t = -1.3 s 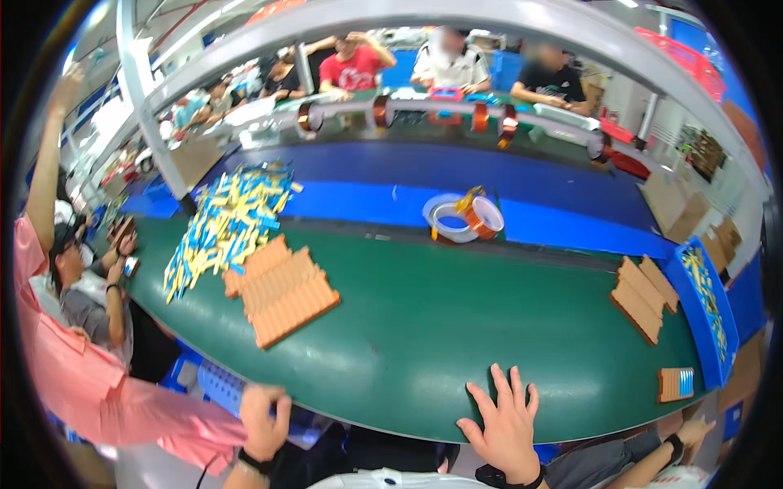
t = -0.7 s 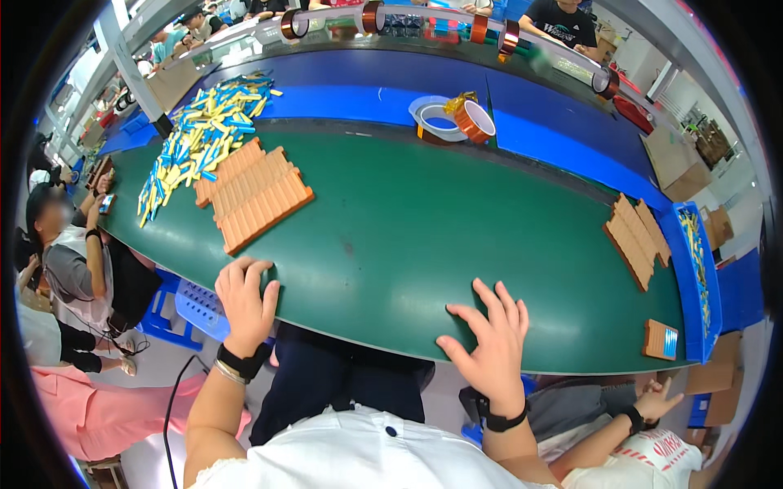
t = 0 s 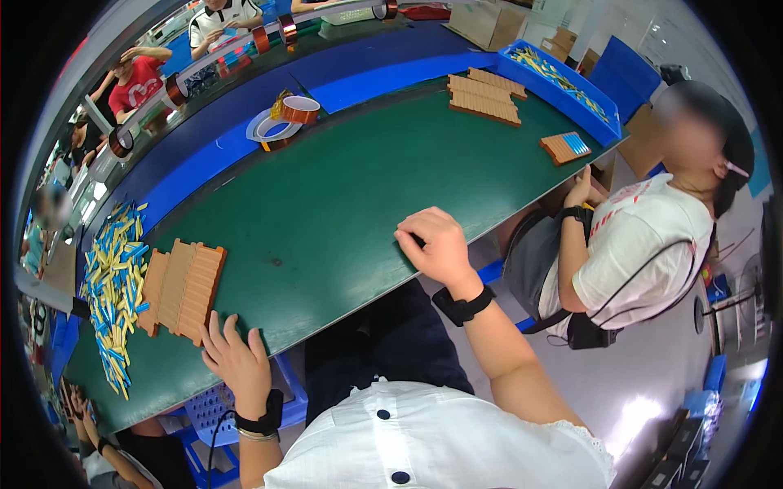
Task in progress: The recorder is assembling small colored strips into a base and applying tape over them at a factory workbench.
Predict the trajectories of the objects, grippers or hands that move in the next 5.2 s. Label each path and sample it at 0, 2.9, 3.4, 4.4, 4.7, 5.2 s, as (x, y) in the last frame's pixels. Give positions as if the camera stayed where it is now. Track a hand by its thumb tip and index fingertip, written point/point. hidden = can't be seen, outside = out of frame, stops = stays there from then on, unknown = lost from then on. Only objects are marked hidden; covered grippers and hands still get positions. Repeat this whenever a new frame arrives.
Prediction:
orange grooved tray: (202, 293) (202, 293) (256, 273) (250, 264) (250, 264) (310, 243)
right hand: (400, 233)/(403, 231) (318, 66)/(110, 144) (294, 260)/(288, 202) (289, 111)/(305, 96) (351, 239)/(334, 200) (336, 285)/(332, 259)

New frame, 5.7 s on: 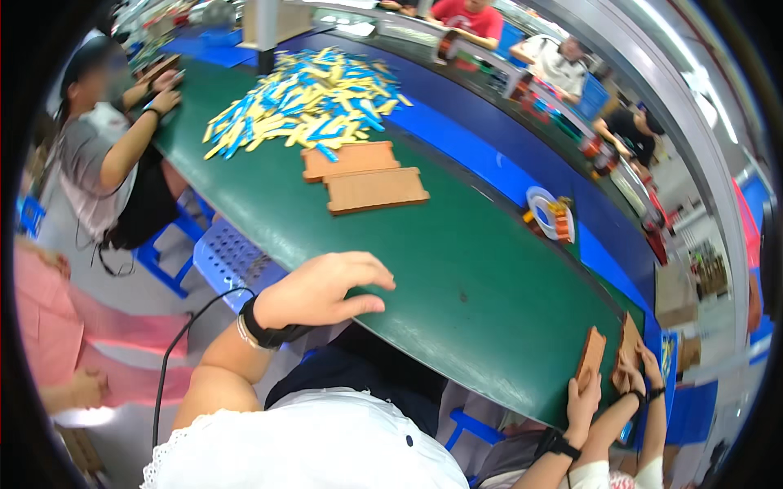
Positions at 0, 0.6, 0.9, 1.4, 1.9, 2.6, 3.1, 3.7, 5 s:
orange grooved tray: (591, 361) (587, 360) (587, 360) (587, 360) (587, 360) (486, 316) (444, 297) stops
tan grooved tray: (376, 191) (376, 191) (376, 191) (376, 191) (376, 191) (381, 220) stops
left hand: (379, 312)/(389, 290) (389, 327)/(400, 298) (387, 330)/(400, 299) outside (400, 407)/(419, 395) (352, 263)/(355, 234) (350, 135)/(321, 133) (339, 140)/(331, 139) (393, 132)/(380, 134)
right hand: (571, 384)/(591, 369) (490, 381)/(507, 368) (491, 383)/(506, 369) (502, 385)/(514, 373) (518, 379)/(528, 369) (494, 354)/(504, 312) (452, 335)/(458, 288) (455, 334)/(461, 284) (354, 184)/(367, 105)

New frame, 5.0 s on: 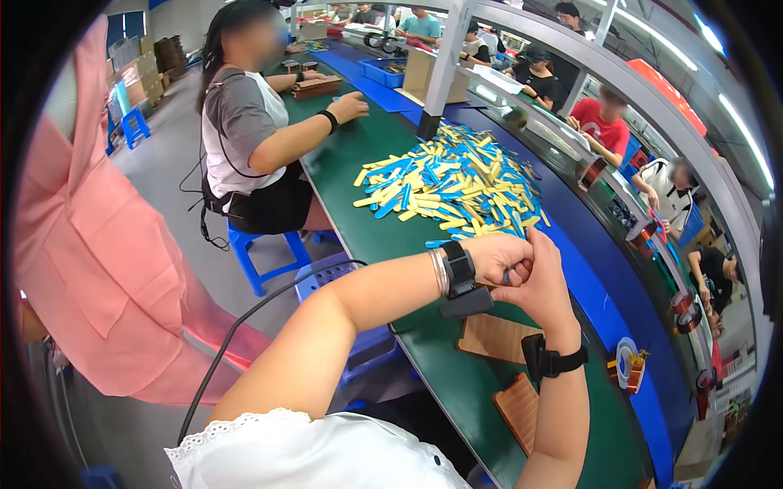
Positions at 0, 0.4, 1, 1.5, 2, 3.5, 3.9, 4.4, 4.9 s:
orange grooved tray: (522, 413) (522, 413) (522, 413) (522, 413) (518, 427) stops
bunch of blue and yellow strips: (508, 276) (530, 301) (506, 433) (475, 427) (489, 433) (460, 458) (483, 451) (495, 440) (494, 436)
left hand: (541, 260)/(531, 258) (554, 276)/(559, 280) (533, 430)/(543, 427) (465, 450)/(470, 445) (497, 447)/(491, 445) (464, 472)/(458, 474) (488, 467)/(484, 466) (510, 451)/(506, 457) (508, 449)/(509, 450)
right hand: (493, 296)/(530, 228) (504, 325)/(530, 259) (486, 441)/(522, 400) (512, 467)/(568, 440) (497, 465)/(546, 447) outside (516, 487)/(525, 475) (531, 475)/(536, 470) (511, 484)/(519, 483)

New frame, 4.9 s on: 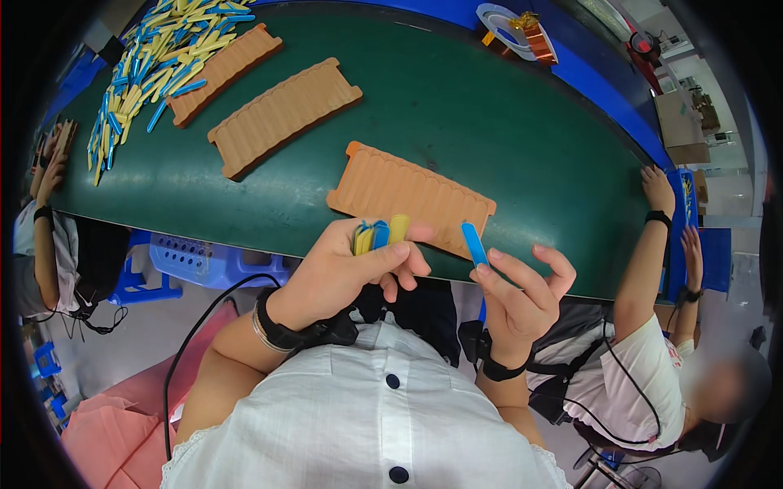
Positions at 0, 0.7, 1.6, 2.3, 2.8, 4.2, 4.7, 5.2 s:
bunch of blue and yellow strips: (378, 236) (415, 246) (422, 239) (424, 253) (402, 225) (392, 228) (414, 258) (393, 222)
blue and yellow strip: (473, 244) (475, 230) (477, 221) (475, 229) (473, 220) stops
blue and yellow strip: hidden hidden hidden hidden (442, 269) (457, 213) stops
left hand: (409, 243)/(425, 234) (439, 262)/(422, 246) (439, 251)/(436, 233) (440, 262)/(433, 253) (433, 226)/(440, 224) (417, 226)/(416, 223) (437, 255)/(441, 234) (414, 232)/(434, 226)
right hand: (472, 274)/(479, 270) (455, 265)/(481, 234) (483, 241)/(489, 214) (479, 255)/(489, 221) (467, 290)/(469, 290) (467, 274)/(493, 218) (450, 266)/(461, 247) (431, 299)/(441, 289)

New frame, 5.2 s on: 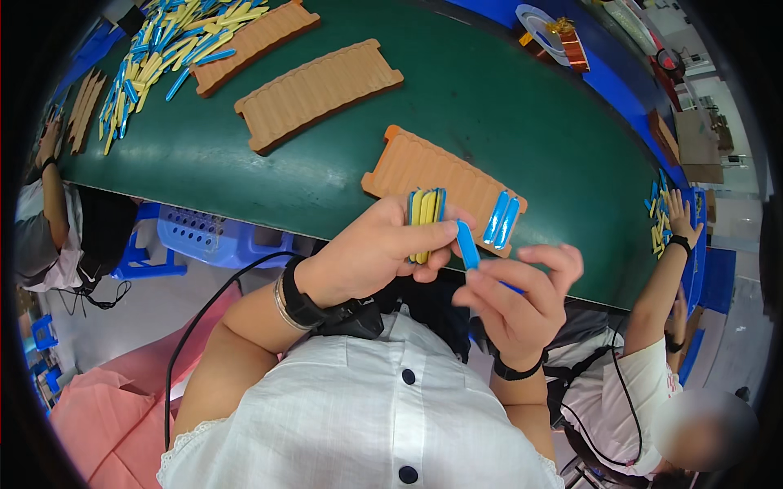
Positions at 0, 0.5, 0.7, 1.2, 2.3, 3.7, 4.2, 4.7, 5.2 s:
bunch of blue and yellow strips: (427, 214) (438, 221) (444, 227) (404, 212) (425, 208) (428, 227) (414, 211) (408, 198) (423, 203)
blue and yellow strip: (467, 246) (491, 202) (490, 209) (452, 252) (497, 205) hidden (475, 215) stops
blue and yellow strip: hidden hidden hidden hidden hidden hidden (455, 216) (473, 205) (467, 207)
left hand: (449, 226)/(466, 222) (464, 239)/(464, 227) (466, 245)/(462, 228) (423, 222)/(422, 208) (444, 214)/(438, 199) (454, 240)/(456, 235) (441, 221)/(454, 221) (427, 220)/(444, 209) (442, 215)/(450, 214)
right hand: (457, 294)/(470, 284) (481, 237)/(491, 220) (487, 234)/(499, 212) (473, 259)/(495, 228) (484, 230)/(500, 229) (458, 224)/(469, 213) (457, 246)/(476, 229) (486, 188)/(489, 175) (478, 226)/(476, 202)

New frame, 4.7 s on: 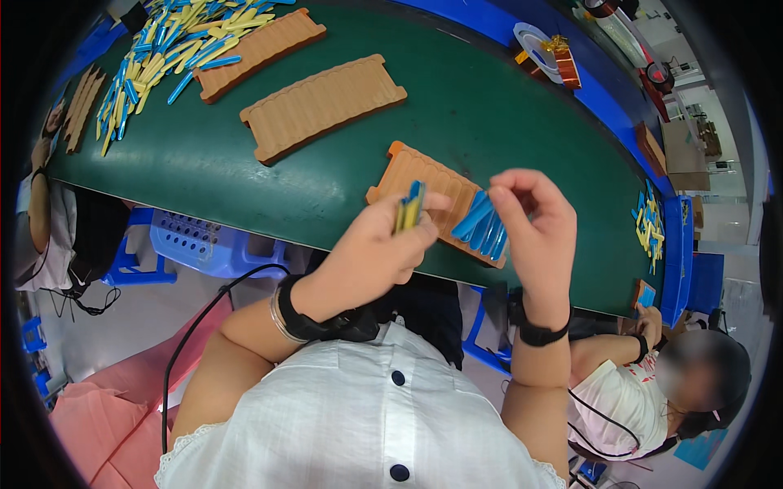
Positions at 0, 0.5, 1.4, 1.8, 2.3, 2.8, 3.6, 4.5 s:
orange grooved tray: (442, 203) (442, 203) (442, 203) (442, 203) (442, 203) (442, 203) (442, 203) (455, 215)
bunch of blue and yellow strips: (410, 210) (425, 215) (388, 216) (386, 213) (390, 212) (371, 206) (384, 209) (400, 250)
blue and yellow strip: (491, 237) (491, 237) (491, 237) (491, 237) (491, 237) (491, 237) (491, 237) (506, 245)
blue and yellow strip: (468, 218) (468, 218) (468, 218) (468, 218) (468, 218) (468, 218) (468, 218) (485, 228)
blue and yellow strip: (472, 218) (467, 219) (456, 223) (459, 214) (459, 212) (457, 218) hidden (476, 225)
blue and yellow strip: hidden (447, 211) (450, 207) (446, 205) (446, 205) (446, 205) (446, 205) (465, 219)
blue and yellow strip: hidden hidden (408, 208) (406, 205) (408, 207) (453, 197) (434, 198) (452, 213)
left hand: (429, 231)/(444, 221) (444, 227)/(450, 225) (406, 215)/(412, 210) (403, 212)/(413, 204) (405, 213)/(415, 217) (396, 211)/(411, 205) (402, 215)/(418, 217) (418, 250)/(435, 255)
right hand: (484, 201)/(487, 189) (476, 237)/(475, 214) (463, 188)/(466, 181) (461, 254)/(471, 220) (454, 247)/(464, 211) (474, 179)/(478, 165) (443, 263)/(464, 216) (469, 269)/(505, 204)

